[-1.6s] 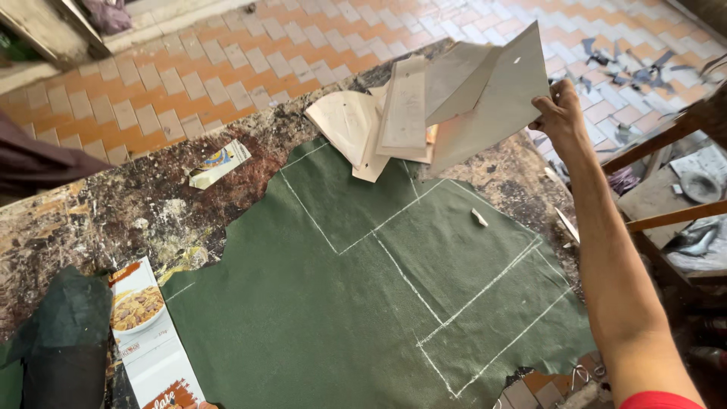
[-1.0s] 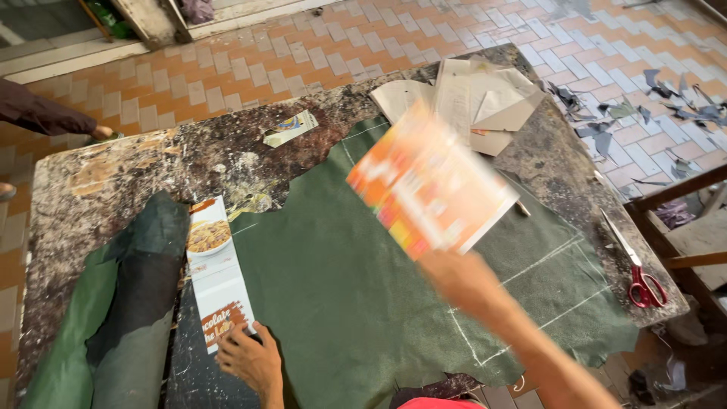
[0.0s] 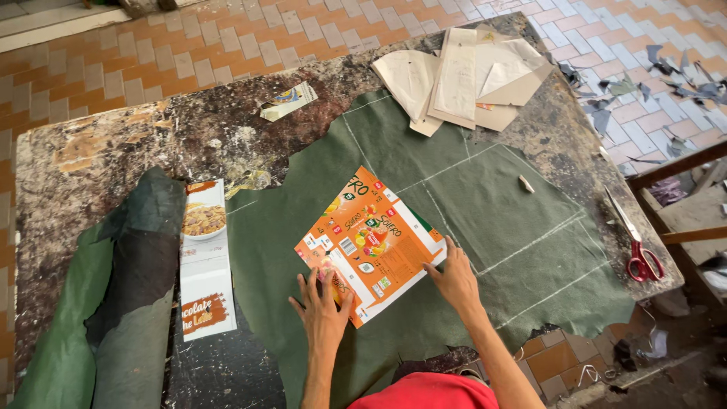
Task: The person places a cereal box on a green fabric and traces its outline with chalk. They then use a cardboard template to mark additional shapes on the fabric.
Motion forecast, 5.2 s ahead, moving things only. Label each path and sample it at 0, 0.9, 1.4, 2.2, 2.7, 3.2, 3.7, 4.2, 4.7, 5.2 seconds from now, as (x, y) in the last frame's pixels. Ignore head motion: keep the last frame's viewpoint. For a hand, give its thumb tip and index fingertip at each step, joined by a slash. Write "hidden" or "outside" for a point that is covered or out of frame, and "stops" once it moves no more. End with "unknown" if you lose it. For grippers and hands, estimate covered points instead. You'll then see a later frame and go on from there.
orange Solero box cardboard template: (370, 244) (333, 252) (351, 267) (327, 236) (315, 211) (326, 227) (326, 230) (339, 269) (329, 277) (329, 284)
white cereal box cardboard strip: (207, 259) (207, 259) (207, 259) (207, 259) (207, 259) (207, 259) (149, 259) (187, 261) (187, 261) (197, 264)
left hand: (345, 290)/(327, 271) (305, 294)/(286, 279) (305, 293)/(289, 278) (286, 274)/(275, 256) (279, 250)/(264, 228) (271, 265)/(256, 243) (175, 264)/(150, 256) (297, 296)/(289, 269) (285, 287)/(266, 267) (237, 286)/(215, 269)
right hand: (424, 265)/(450, 235) (393, 299)/(400, 286) (415, 289)/(428, 272) (391, 258)/(404, 247) (378, 237)/(391, 226) (388, 249)/(400, 238) (391, 251)/(402, 240) (397, 242)/(395, 231) (391, 285)/(392, 264) (379, 323)/(391, 287)

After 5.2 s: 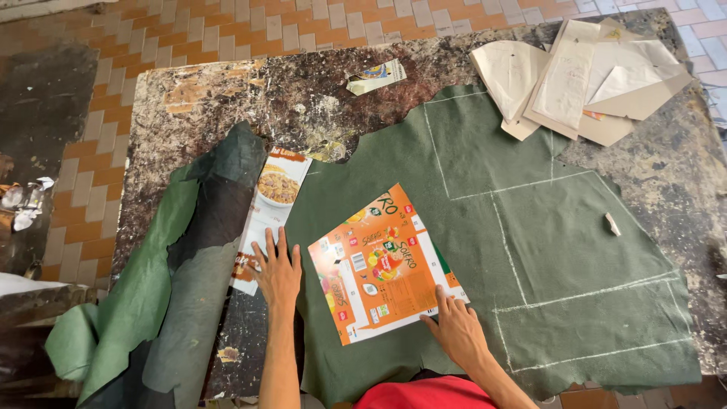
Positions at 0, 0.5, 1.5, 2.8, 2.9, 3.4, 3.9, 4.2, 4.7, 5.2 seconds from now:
orange Solero box cardboard template: (382, 267) (369, 242) (377, 203) (379, 207) (378, 206) (372, 218) (396, 273) (387, 257) (383, 205) (390, 198)
white cereal box cardboard strip: (269, 219) (267, 221) (267, 221) (241, 222) stops
left hand: (297, 248)/(280, 228) (344, 289)/(326, 263) (371, 287)/(359, 259) (278, 209)/(253, 195) (313, 233)/(291, 215) (339, 268)/(321, 248) (362, 238)/(355, 217) (357, 287)/(345, 261) (361, 272)/(341, 244) (356, 269)/(339, 248)
right hand: (424, 317)/(444, 285) (435, 229)/(445, 213) (417, 180)/(426, 169) (404, 200)/(425, 166) (404, 199)/(420, 169) (414, 236)/(424, 227) (414, 308)/(409, 276) (420, 281)/(417, 250) (426, 210)/(428, 193) (438, 251)/(465, 228)

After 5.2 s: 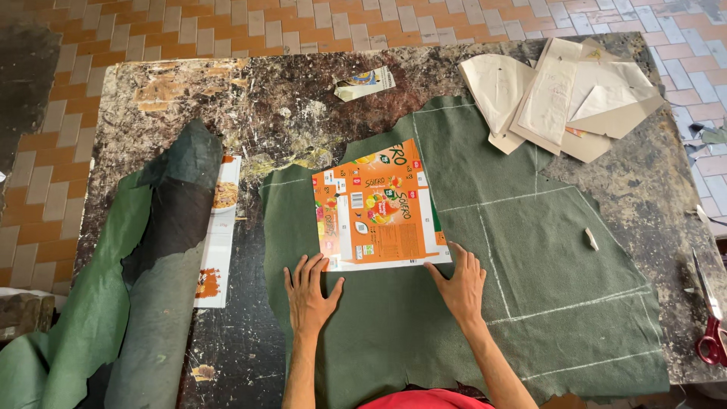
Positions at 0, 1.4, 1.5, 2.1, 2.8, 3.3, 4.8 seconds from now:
right hand: (425, 264)/(452, 241) (444, 262)/(456, 243) stops

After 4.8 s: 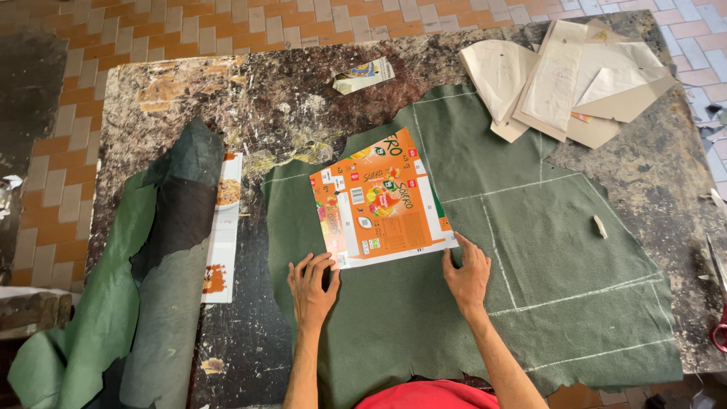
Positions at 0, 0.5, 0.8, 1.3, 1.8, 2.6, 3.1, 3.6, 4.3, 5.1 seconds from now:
white cereal box cardboard strip: (224, 227) (224, 227) (224, 227) (224, 227) (226, 224) (236, 248) (237, 299) (239, 353) (298, 278) (301, 272)
small white chalk stick: hidden (488, 276) (489, 307) (490, 295) (490, 295) (502, 314) (507, 312) (492, 303) (497, 309) (490, 308)
left hand: (337, 271)/(331, 263) (232, 308)/(231, 298) (295, 300)/(292, 288) (345, 205)/(336, 191) (244, 263)/(217, 254) (269, 305)/(233, 293) (256, 361)/(200, 347) outside (313, 347)/(291, 334) (326, 337)/(307, 328)
right hand: (446, 251)/(456, 234) (473, 268)/(482, 252) (485, 308)/(480, 291) (491, 300)/(487, 282) (493, 295)/(489, 280) (505, 315)/(505, 300) (509, 313)/(511, 298) (493, 302)/(492, 289) (499, 309)/(498, 295) (492, 307)/(490, 293)

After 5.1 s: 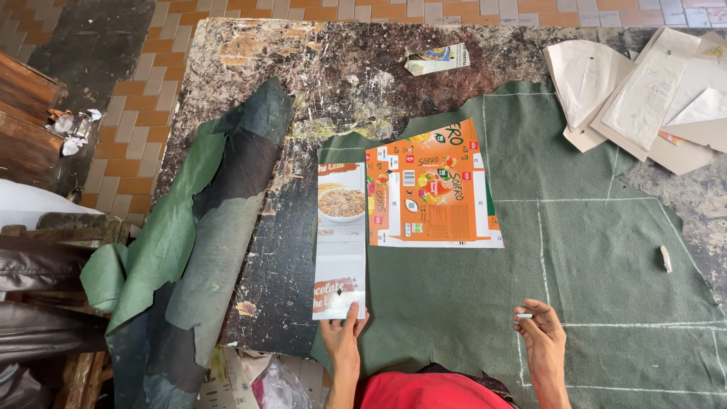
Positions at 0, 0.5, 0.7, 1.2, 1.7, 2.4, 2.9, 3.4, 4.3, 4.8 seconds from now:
white cereal box cardboard strip: (341, 241) (343, 239) (343, 236) (344, 236) (289, 217) stops
small white chalk stick: (524, 316) (520, 315) (520, 316) (519, 316) (507, 308) (520, 244) (502, 196) (495, 196) (476, 126) (477, 113)
left hand: (355, 306)/(338, 294) (359, 305)/(339, 293) (359, 302)/(340, 292) (360, 303)/(340, 292) (280, 288)/(307, 303) (478, 206)/(474, 180) (482, 208)/(477, 161) (481, 211)/(471, 149) stops
right hand: (526, 316)/(527, 301) (524, 315)/(524, 301) (524, 316)/(524, 301) (523, 316)/(523, 301) (508, 313)/(509, 301) (517, 249)/(522, 242) (503, 200)/(505, 194) (494, 198)/(496, 191) (478, 128)/(481, 124) (480, 116)/(483, 113)

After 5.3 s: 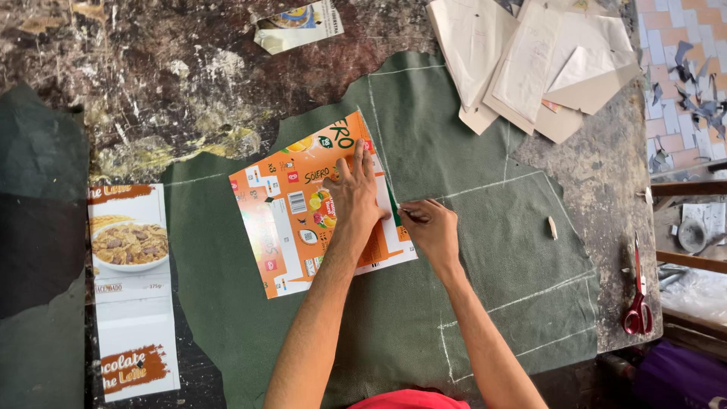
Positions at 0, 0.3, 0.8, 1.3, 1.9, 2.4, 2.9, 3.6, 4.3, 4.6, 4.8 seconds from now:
small white chalk stick: (401, 209) (402, 208) (421, 258) (421, 262) (412, 258) (393, 269) hidden hidden (410, 266) (423, 262) (408, 272)
left hand: (386, 220)/(363, 150) (386, 220)/(363, 150) (386, 220)/(362, 149) (386, 219)/(367, 151) (371, 247)/(378, 175) (374, 247)/(378, 176) (370, 246)/(379, 173) (370, 215)/(378, 172) (363, 215)/(379, 164) (368, 234)/(379, 169) (370, 235)/(381, 172)
right hand: (402, 212)/(404, 203) (404, 213)/(404, 205) (423, 263)/(424, 253) (425, 270)/(423, 260) (418, 269)/(412, 259) (399, 277)/(395, 268) (348, 295)/(340, 286) (289, 306)/(283, 301) (415, 273)/(410, 265) (430, 265)/(426, 257) (411, 284)/(407, 271)

